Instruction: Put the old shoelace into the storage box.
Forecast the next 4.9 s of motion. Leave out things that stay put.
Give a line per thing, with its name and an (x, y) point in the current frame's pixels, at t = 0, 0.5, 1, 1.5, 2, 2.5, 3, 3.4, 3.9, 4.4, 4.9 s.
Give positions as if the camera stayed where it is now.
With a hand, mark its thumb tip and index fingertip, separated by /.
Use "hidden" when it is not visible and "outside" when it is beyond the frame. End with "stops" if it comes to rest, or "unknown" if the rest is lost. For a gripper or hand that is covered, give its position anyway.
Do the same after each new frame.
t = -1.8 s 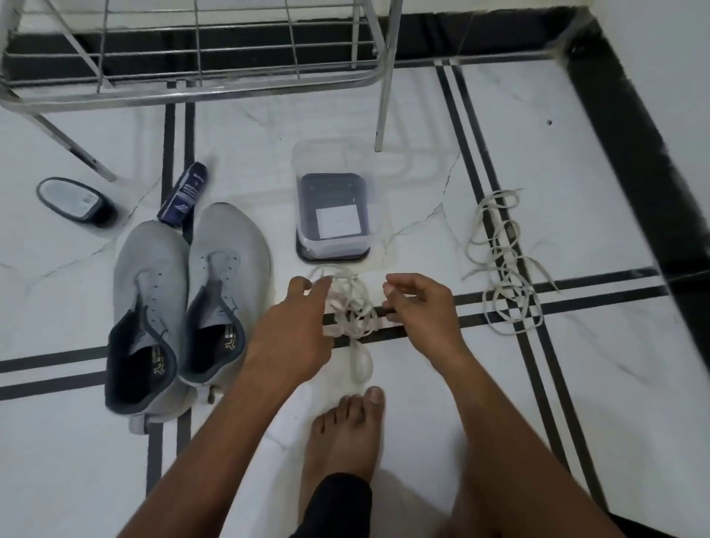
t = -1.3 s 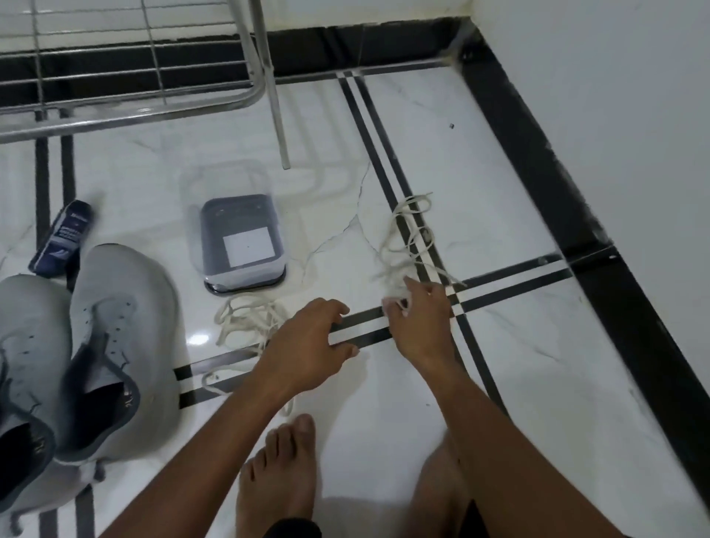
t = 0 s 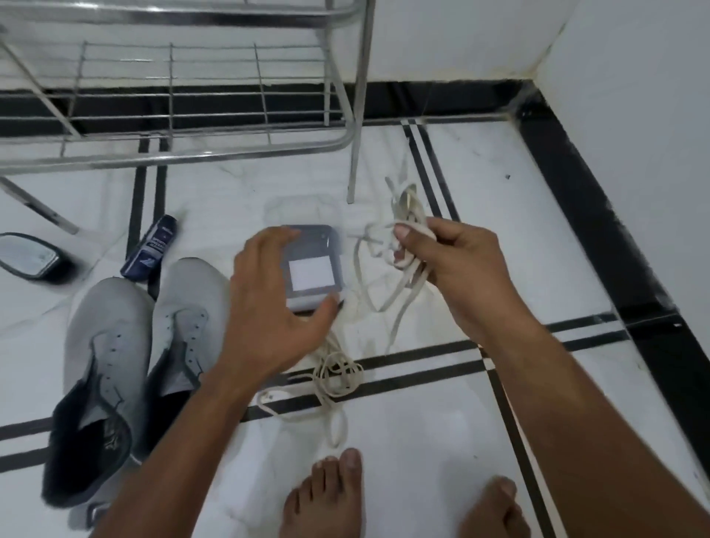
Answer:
off-white shoelace: (404, 238) (249, 257) (246, 254) (246, 254) (246, 254) (246, 254) hidden hidden hidden hidden hidden
clear plastic storage box: (307, 250) (297, 242) (288, 245) (288, 235) (325, 242) (346, 259) (340, 313) (340, 313) (329, 325) (325, 327) (330, 331)
dark gray box lid: (311, 264) (311, 264) (311, 264) (311, 264) (299, 270) (259, 248) (331, 250) (341, 250) (324, 260) (317, 264) (315, 266)
left hand: (330, 293)/(295, 239) (284, 299)/(260, 262) (277, 312)/(268, 264) (285, 294)/(285, 277) (270, 286)/(262, 283) (252, 250)/(259, 268) (330, 266)/(298, 224) (315, 240)/(295, 236) (291, 271)/(293, 274) (280, 274)/(275, 274) (290, 297)/(301, 306)
right hand: (401, 232)/(396, 231) (299, 255)/(296, 237) (333, 296)/(329, 238) (310, 251)/(310, 259) (364, 251)/(363, 271) (377, 268)/(376, 287) (356, 264)/(374, 243) (367, 258)/(367, 249) (353, 266)/(351, 252) (357, 266)/(344, 269) (356, 264)/(340, 275)

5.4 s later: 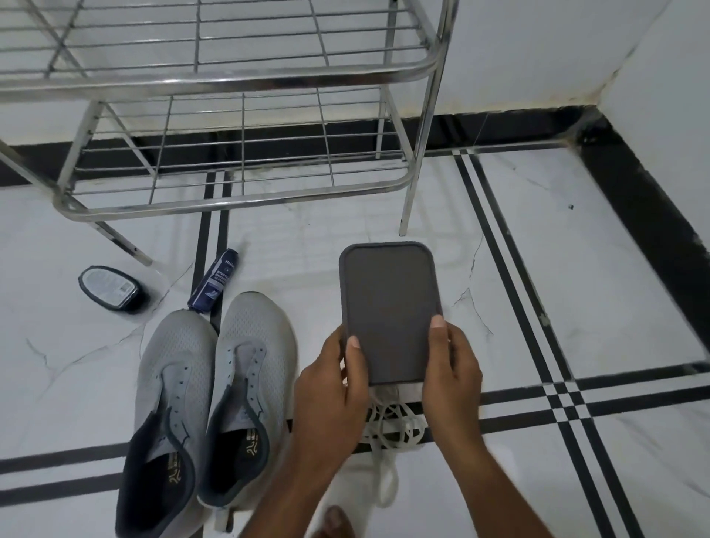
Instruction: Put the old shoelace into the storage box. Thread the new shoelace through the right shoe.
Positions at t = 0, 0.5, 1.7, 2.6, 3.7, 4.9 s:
white shoelace: (390, 427) (390, 427) (390, 427) (390, 427) (450, 383) (502, 375)
clear plastic storage box: (377, 329) (369, 269) (353, 147) stops
dark gray box lid: (390, 312) (362, 171) (346, 94) stops
gray sneaker, right foot: (248, 394) (248, 394) (248, 394) (248, 394) (248, 394) (344, 362)
left hand: (351, 339)/(366, 333) (325, 187)/(306, 188) (333, 309)/(331, 275) (281, 448)/(245, 394) (420, 403)/(409, 365) (341, 339)/(334, 340)
right hand: (443, 319)/(421, 326) (422, 187)/(411, 195) (363, 257)/(362, 247) (334, 423)/(341, 389) (442, 396)/(440, 375) (378, 320)/(377, 328)

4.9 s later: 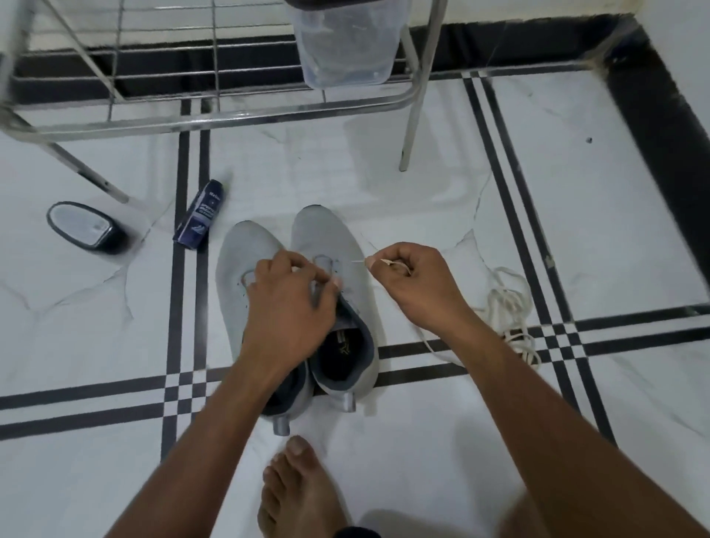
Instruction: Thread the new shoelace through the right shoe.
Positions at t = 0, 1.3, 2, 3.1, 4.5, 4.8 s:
white shoelace: (505, 313) (484, 303) (484, 304) (472, 308) stops
gray sneaker, right foot: (336, 302) (322, 296) (326, 299) (331, 300) (340, 308) (339, 308)
left hand: (334, 280)/(327, 281) (325, 269)/(340, 268) (333, 270)/(328, 262) (301, 256)/(309, 260) (315, 284)/(324, 288) (325, 282)/(335, 288)
right hand: (373, 260)/(372, 269) (347, 259)/(344, 264) (348, 261)/(339, 262) (384, 305)/(382, 313) (340, 282)/(339, 286) (345, 277)/(338, 282)

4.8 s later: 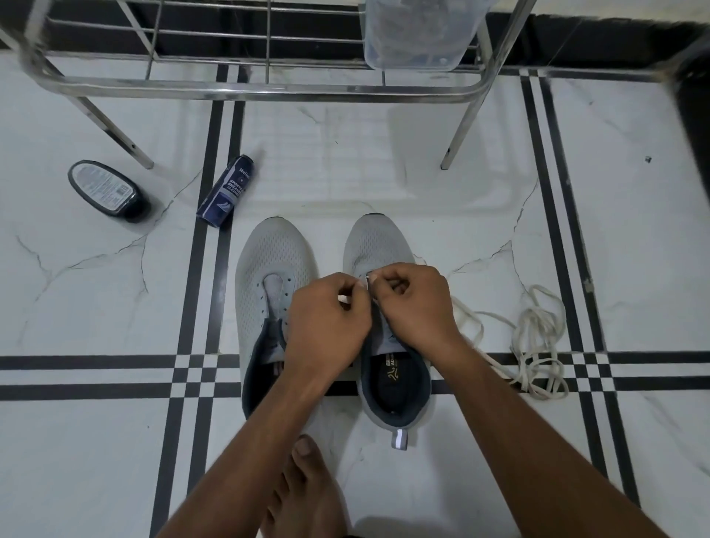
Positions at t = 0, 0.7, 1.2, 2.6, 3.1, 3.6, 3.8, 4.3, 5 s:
gray sneaker, left foot: (272, 316) (272, 316) (272, 316) (272, 316) (272, 316) (272, 316) (272, 316) (223, 340) (256, 336)
left hand: (358, 282)/(367, 290) (358, 288)/(356, 284) (358, 290)/(357, 290) (336, 282)/(346, 282) (352, 285)/(354, 281) (336, 296)/(321, 278) (358, 324)/(340, 281) (285, 316)/(252, 276) (354, 276)/(352, 278)
right hand: (377, 278)/(369, 282) (377, 285)/(371, 287) (372, 287)/(367, 289) (358, 326)/(411, 302) (359, 324)/(416, 304) (361, 321)/(418, 301) (361, 321)/(420, 300) (359, 320)/(419, 300) (352, 325)/(410, 300)

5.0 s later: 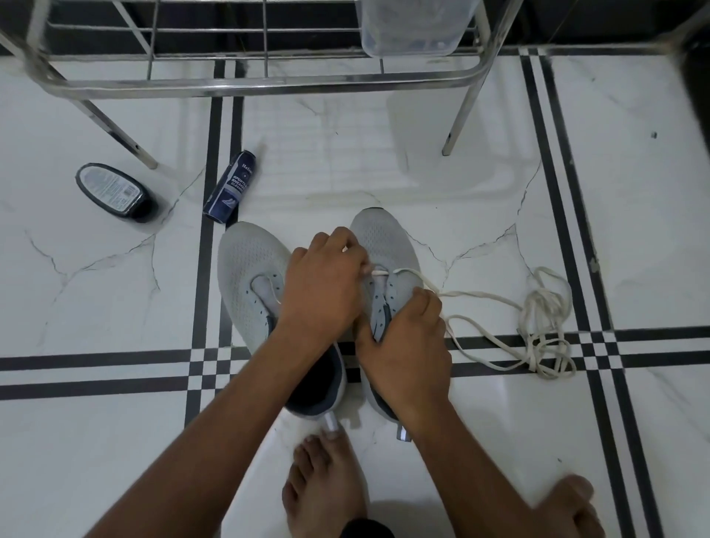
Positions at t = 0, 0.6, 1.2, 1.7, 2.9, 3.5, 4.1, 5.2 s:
white shoelace: (541, 324) (543, 325) (542, 323) (541, 327) (518, 310) (511, 305) (490, 292) (488, 289)
left hand: (360, 266)/(358, 268) (347, 312)/(352, 289) (312, 271)/(318, 269) (299, 272)/(303, 261) (350, 272)/(346, 262) (342, 270)/(339, 266) (315, 269)/(315, 263) (357, 268)/(352, 268)

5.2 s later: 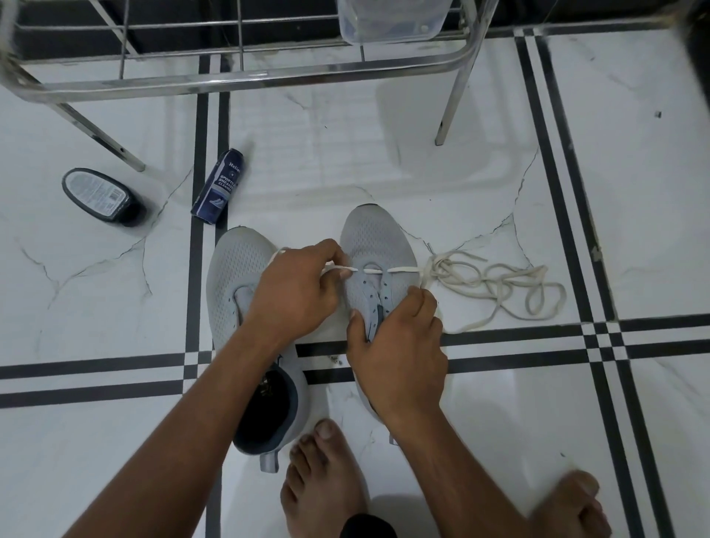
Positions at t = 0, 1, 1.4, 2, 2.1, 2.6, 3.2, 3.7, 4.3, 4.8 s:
white shoelace: (483, 283) (483, 278) (473, 298) (487, 353) (489, 353) (482, 343) (469, 355) (448, 339) (438, 325) (466, 271)
gray sneaker, right foot: (379, 297) (380, 314) (377, 314) (376, 319) (376, 319) (374, 320) (373, 320) (377, 331) stops
left hand: (347, 265)/(342, 266) (378, 285)/(362, 259) (371, 288)/(352, 264) (369, 292)/(355, 262) (369, 291)/(354, 263) (368, 293)/(355, 263) (365, 293)/(352, 267) (435, 290)/(434, 310) (362, 204)/(346, 193) (343, 250)/(314, 279)
right hand: (357, 312)/(413, 288) (447, 289)/(452, 277) (465, 318)/(475, 299) (506, 369)/(546, 349) (517, 375)/(565, 354) (461, 340)/(484, 312) (467, 287)/(443, 276) (490, 253)/(484, 237) (442, 230)/(430, 229) (398, 266)/(401, 299)

